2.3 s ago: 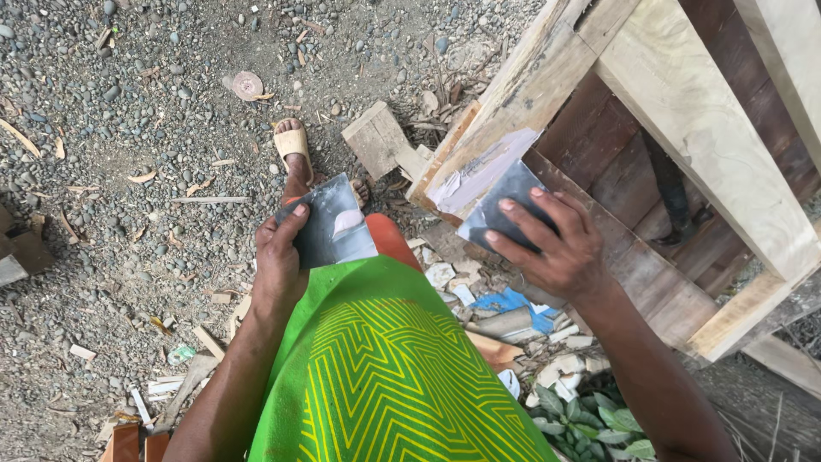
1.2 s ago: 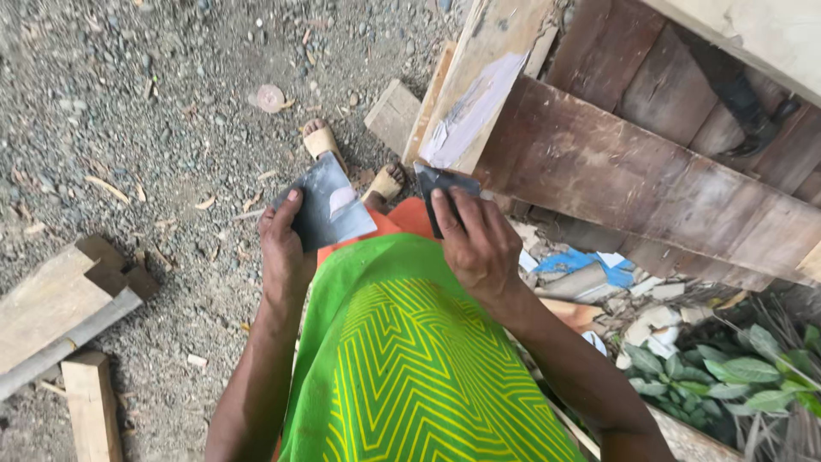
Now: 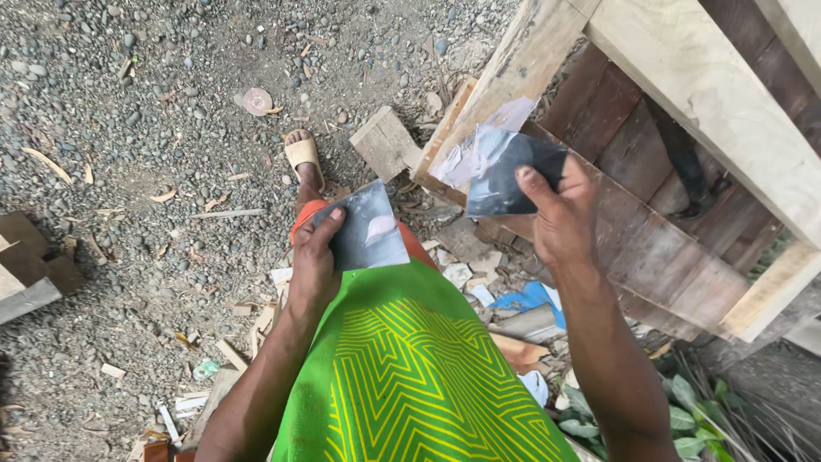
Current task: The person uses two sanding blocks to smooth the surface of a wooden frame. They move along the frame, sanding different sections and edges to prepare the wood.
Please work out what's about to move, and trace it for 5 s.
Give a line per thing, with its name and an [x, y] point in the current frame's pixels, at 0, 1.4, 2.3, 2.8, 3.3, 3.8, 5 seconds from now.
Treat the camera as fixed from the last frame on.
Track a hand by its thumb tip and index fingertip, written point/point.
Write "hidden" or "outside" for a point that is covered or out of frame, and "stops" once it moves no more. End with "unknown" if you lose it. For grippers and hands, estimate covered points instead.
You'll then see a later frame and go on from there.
flat metal scraper with a blob of pink filler: [362, 230] [342, 190] [348, 216] [417, 206] [426, 211] [356, 188] [327, 134]
flat metal scraper with filler along its edge: [513, 173] [518, 208] [516, 99] [498, 231] [535, 235] [512, 210] [484, 173]
left hand: [339, 214]/[351, 208] [320, 165]/[334, 158] [326, 189]/[343, 186] [391, 177]/[407, 177] [410, 193]/[416, 190] [322, 172]/[334, 166] [297, 107]/[307, 115]
right hand: [523, 172]/[527, 154] [527, 215]/[542, 211] [525, 93]/[538, 84] [497, 248]/[523, 237] [536, 274]/[522, 257] [499, 240]/[486, 229] [498, 179]/[498, 171]

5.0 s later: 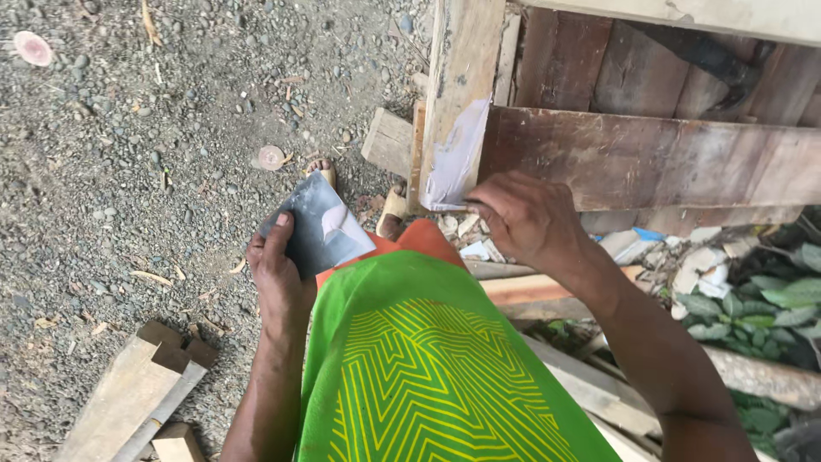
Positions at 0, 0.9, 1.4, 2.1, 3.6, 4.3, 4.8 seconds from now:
flat metal scraper with a blob of pink filler: [318, 226] [454, 143] outside [467, 2] [498, 31] [509, 61] [485, 2]
flat metal scraper with filler along its edge: [462, 207] [528, 203] [455, 272] [462, 321] [390, 109] [389, 118] [398, 179]
left hand: [285, 218]/[296, 219] [437, 101]/[449, 109] outside outside [535, 31]/[518, 59] [549, 45]/[528, 74] outside
right hand: [477, 207]/[474, 200] [521, 229]/[549, 211] [465, 279]/[468, 272] [470, 340]/[487, 334] [374, 91]/[412, 88] [344, 98]/[391, 91] [389, 178]/[395, 208]

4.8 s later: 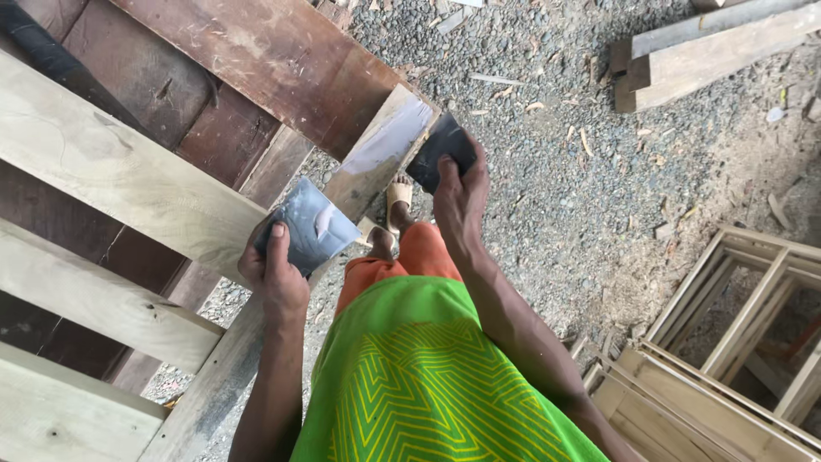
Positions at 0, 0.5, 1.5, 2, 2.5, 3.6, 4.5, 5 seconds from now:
flat metal scraper with a blob of pink filler: [309, 227] [312, 229] [313, 230] [311, 228] [314, 227] [313, 233] [318, 299] [319, 332]
flat metal scraper with filler along its edge: [441, 153] [423, 144] [437, 151] [419, 196] [424, 145] [434, 135] [393, 277] [443, 231]
left hand: [275, 227]/[284, 221] [283, 231]/[292, 221] [283, 230]/[292, 220] [280, 226]/[290, 220] [281, 227]/[293, 221] [287, 234]/[297, 223] [278, 306]/[291, 284] [277, 329]/[281, 309]
right hand: [449, 160]/[457, 131] [421, 150]/[427, 120] [442, 158]/[443, 128] [416, 203]/[424, 166] [414, 152]/[431, 124] [452, 150]/[434, 134] [417, 287]/[401, 266] [444, 231]/[442, 217]

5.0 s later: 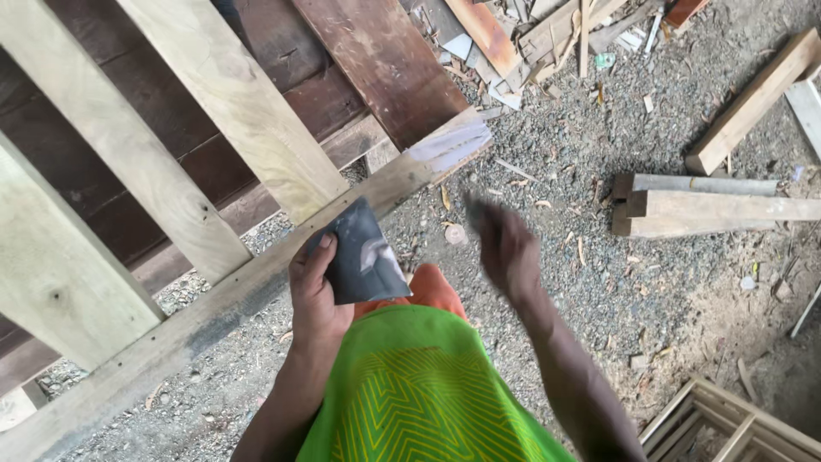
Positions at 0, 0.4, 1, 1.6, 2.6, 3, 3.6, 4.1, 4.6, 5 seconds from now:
flat metal scraper with a blob of pink filler: [359, 255] [338, 337] [332, 403] outside outside outside outside outside outside outside
flat metal scraper with filler along its edge: [480, 216] [444, 153] [361, 429] outside outside outside outside outside outside outside
left hand: [327, 238]/[335, 225] [343, 346]/[333, 320] [295, 413]/[309, 385] outside outside outside outside outside outside outside
right hand: [482, 214]/[482, 205] [444, 171]/[443, 156] [375, 438]/[357, 425] outside outside outside outside outside outside outside

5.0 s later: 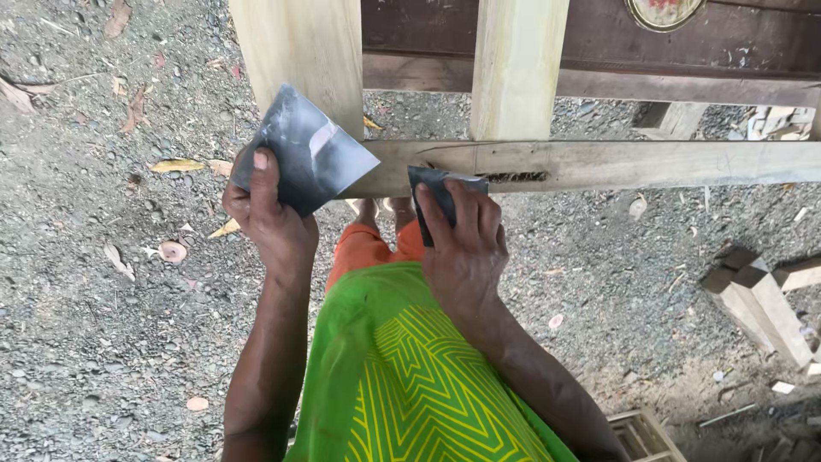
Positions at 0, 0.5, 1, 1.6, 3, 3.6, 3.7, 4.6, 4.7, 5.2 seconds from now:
flat metal scraper with a blob of pink filler: [305, 153] [305, 154] [386, 226] [388, 191] [311, 162] [313, 160] [311, 159] [306, 160] [303, 162] [269, 173]
flat metal scraper with filler along its edge: [445, 199] [434, 210] [445, 256] [472, 209] [472, 165] [505, 162] [506, 170] [548, 161] [547, 171] [544, 161]
left hand: [259, 155]/[277, 148] [266, 154]/[284, 147] [348, 205]/[367, 203] [367, 178]/[381, 171] [275, 156]/[288, 145] [273, 154]/[289, 160] [274, 151]/[288, 156] [264, 157]/[274, 153] [259, 158]/[276, 157] [216, 168]/[234, 166]
right hand: [436, 224]/[421, 187] [418, 245]/[409, 207] [457, 276]/[458, 247] [481, 258]/[444, 229] [474, 201]/[451, 161] [497, 197]/[485, 162] [497, 200]/[485, 167] [535, 193]/[525, 160] [537, 200]/[526, 169] [548, 195]/[529, 158]

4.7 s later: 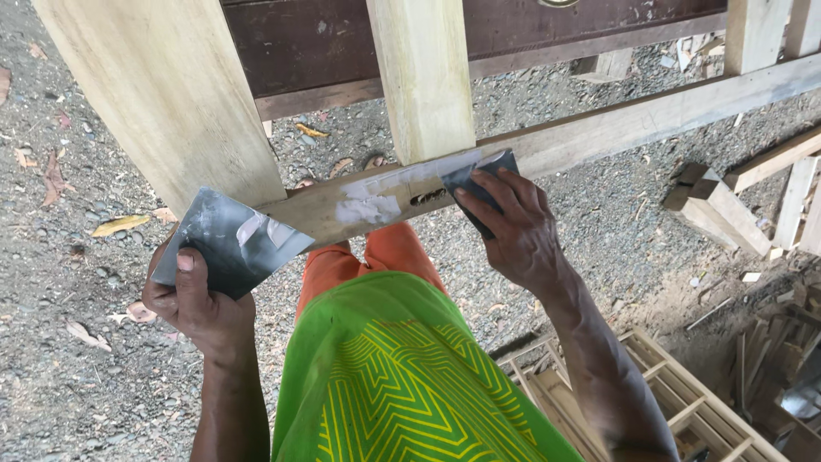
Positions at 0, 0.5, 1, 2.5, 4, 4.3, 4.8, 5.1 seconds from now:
flat metal scraper with a blob of pink filler: [233, 243] [200, 266] [146, 313] [126, 307] [656, 212] [776, 192] [774, 110] [707, 108]
flat metal scraper with filler along its edge: [482, 186] [475, 184] [282, 252] [276, 256] [717, 248] [810, 214] [796, 178] [808, 91]
left hand: [184, 257]/[204, 244] [139, 282]/[160, 270] [90, 332]/[100, 302] [72, 330]/[85, 299] [654, 203]/[659, 182] [783, 180]/[787, 164] [773, 97]/[765, 89] [703, 88]/[699, 84]
right hand: [480, 215]/[461, 190] [486, 215]/[459, 184] [285, 299]/[246, 261] [278, 309]/[238, 262] [708, 269]/[720, 263] [787, 244]/[798, 229] [785, 192]/[776, 181] [800, 107]/[797, 87]

